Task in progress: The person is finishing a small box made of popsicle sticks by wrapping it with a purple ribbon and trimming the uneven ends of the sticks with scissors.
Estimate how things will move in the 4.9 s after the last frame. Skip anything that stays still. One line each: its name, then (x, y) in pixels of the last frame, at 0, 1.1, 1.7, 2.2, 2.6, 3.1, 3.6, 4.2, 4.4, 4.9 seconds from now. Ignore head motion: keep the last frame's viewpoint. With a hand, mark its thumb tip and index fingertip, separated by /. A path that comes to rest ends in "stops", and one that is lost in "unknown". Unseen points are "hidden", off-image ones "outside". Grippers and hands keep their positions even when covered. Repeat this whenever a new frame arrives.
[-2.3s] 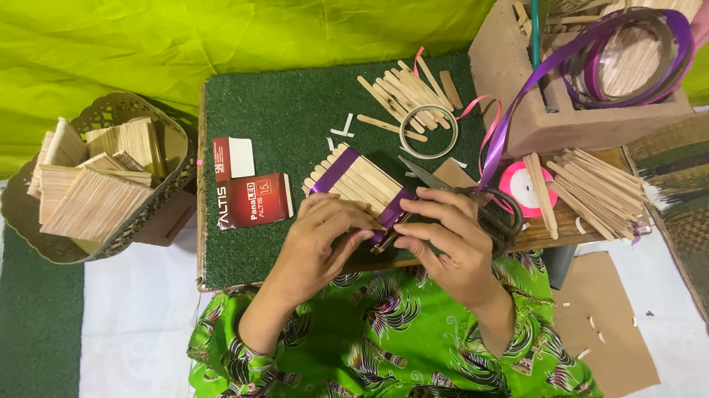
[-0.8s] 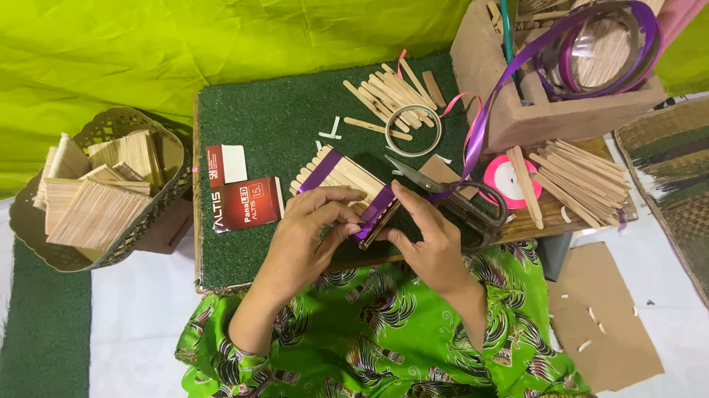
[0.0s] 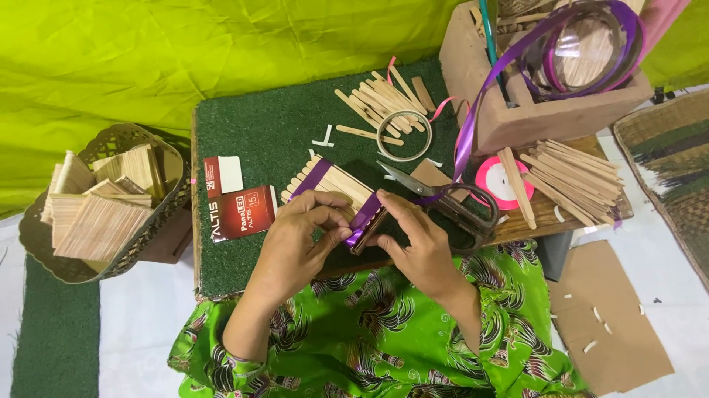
right hand: (375, 231)/(378, 194) (372, 234)/(351, 217) stops

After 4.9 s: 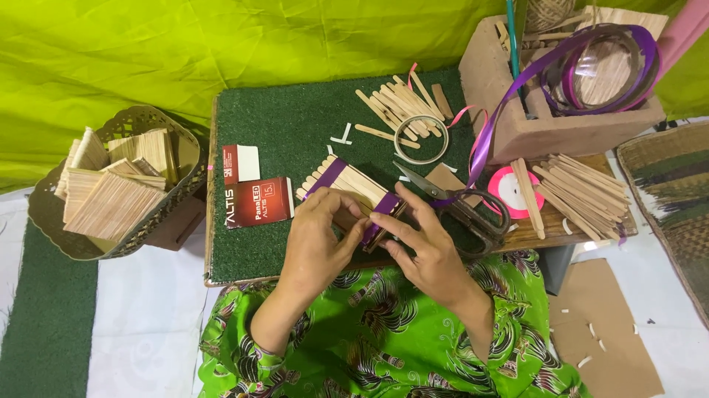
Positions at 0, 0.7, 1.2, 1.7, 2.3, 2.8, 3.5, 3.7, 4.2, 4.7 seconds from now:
left hand: (365, 224)/(360, 220) (361, 236)/(361, 231) stops
right hand: (388, 237)/(369, 217) (386, 236)/(369, 229) (388, 236)/(369, 228) (389, 233)/(367, 221) (384, 239)/(364, 221) (381, 241)/(366, 223) (375, 238)/(363, 221) (373, 240)/(364, 222) (386, 254)/(383, 198) (387, 276)/(372, 208)

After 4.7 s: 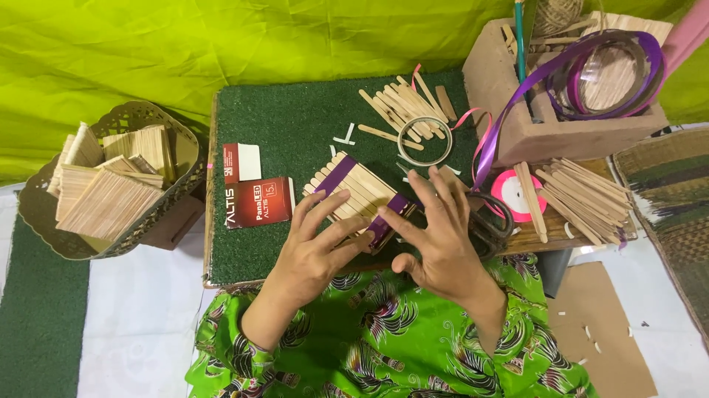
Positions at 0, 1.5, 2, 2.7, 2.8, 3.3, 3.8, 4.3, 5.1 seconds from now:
left hand: (369, 237)/(369, 236) (368, 238)/(370, 237) (369, 240)/(370, 236) (362, 255)/(298, 180) (362, 249)/(303, 173) (350, 226)/(334, 173) (345, 228)/(368, 202) (355, 256)/(293, 166) (355, 264)/(323, 173)
right hand: (394, 278)/(377, 208) (407, 255)/(394, 194) (407, 222)/(395, 187) (409, 228)/(406, 188) (403, 241)/(406, 192) (405, 230)/(405, 182) (393, 218)/(386, 179) (406, 202)/(400, 164) (382, 253)/(380, 160)

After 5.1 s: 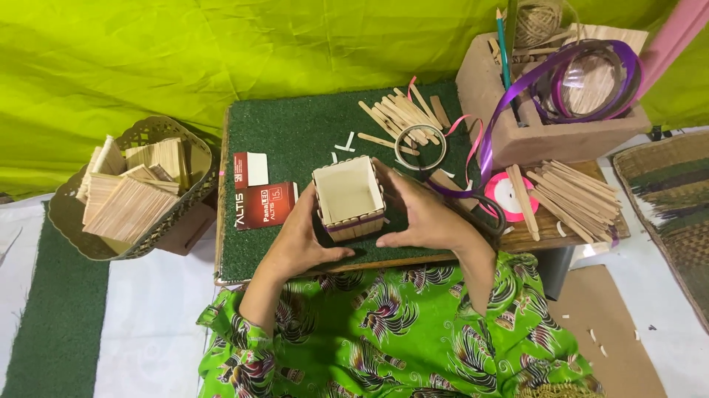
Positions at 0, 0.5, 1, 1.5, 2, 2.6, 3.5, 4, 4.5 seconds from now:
left hand: (354, 260)/(324, 176) (350, 254)/(319, 169) (288, 209)/(307, 149) (360, 250)/(301, 168) (357, 250)/(328, 181) (356, 251)/(325, 183) (354, 225)/(334, 193) (354, 221)/(335, 190) (360, 223)/(321, 170)
right hand: (377, 248)/(374, 163) (377, 240)/(374, 165) (408, 174)/(365, 141) (362, 256)/(373, 154) (363, 246)/(363, 181) (361, 252)/(363, 180) (363, 229)/(359, 170) (364, 218)/(364, 165) (393, 188)/(383, 158)

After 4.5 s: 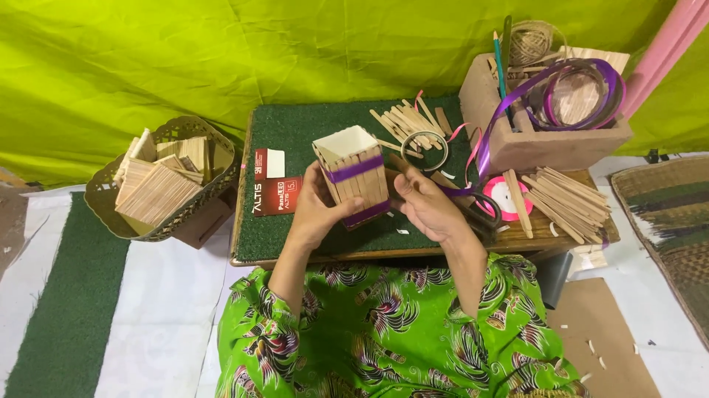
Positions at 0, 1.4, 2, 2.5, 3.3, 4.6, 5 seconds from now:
left hand: (365, 207)/(333, 162) (310, 183)/(322, 154) (366, 225)/(320, 180) (311, 203)/(301, 181) (291, 172)/(306, 142) (322, 219)/(308, 172) (320, 222)/(305, 177)
right hand: (395, 174)/(388, 152) (393, 159)/(361, 144) (365, 202)/(365, 151) (396, 165)/(384, 146) (399, 153)/(374, 138) (376, 210)/(376, 150) (374, 215)/(371, 157)

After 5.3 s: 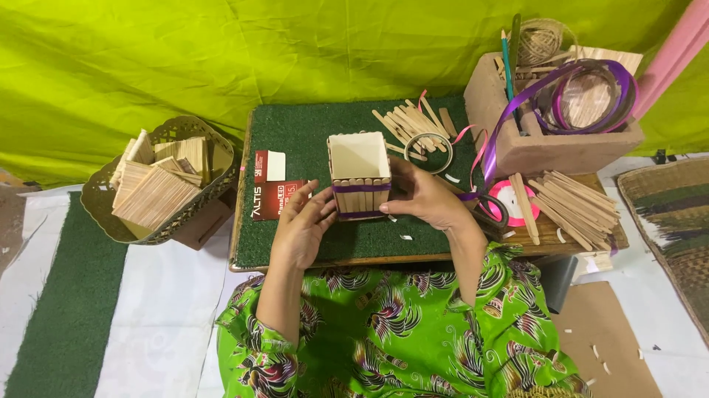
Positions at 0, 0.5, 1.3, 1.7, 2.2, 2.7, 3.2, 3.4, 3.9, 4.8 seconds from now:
popsicle stick box with purple ribbon bands: (360, 176) (390, 169) (400, 197) (408, 199) (404, 195) (384, 207) (392, 212) (379, 215) (363, 220) (372, 205)
left hand: (320, 203)/(314, 180) (334, 207)/(346, 193) (357, 260)/(378, 211) (368, 281)/(353, 189) (348, 273)/(343, 185) (340, 221)/(363, 205) (348, 232)/(369, 218) (340, 225)/(373, 214) (331, 238)/(358, 221) (365, 267)/(360, 200)
right hand: (379, 213)/(378, 160) (410, 213)/(403, 165) (454, 251)/(423, 195) (429, 287)/(424, 208) (436, 257)/(416, 202) (417, 258)/(392, 173) (414, 261)/(386, 199) (416, 256)/(387, 190) (425, 267)/(404, 174) (406, 261)/(391, 192)

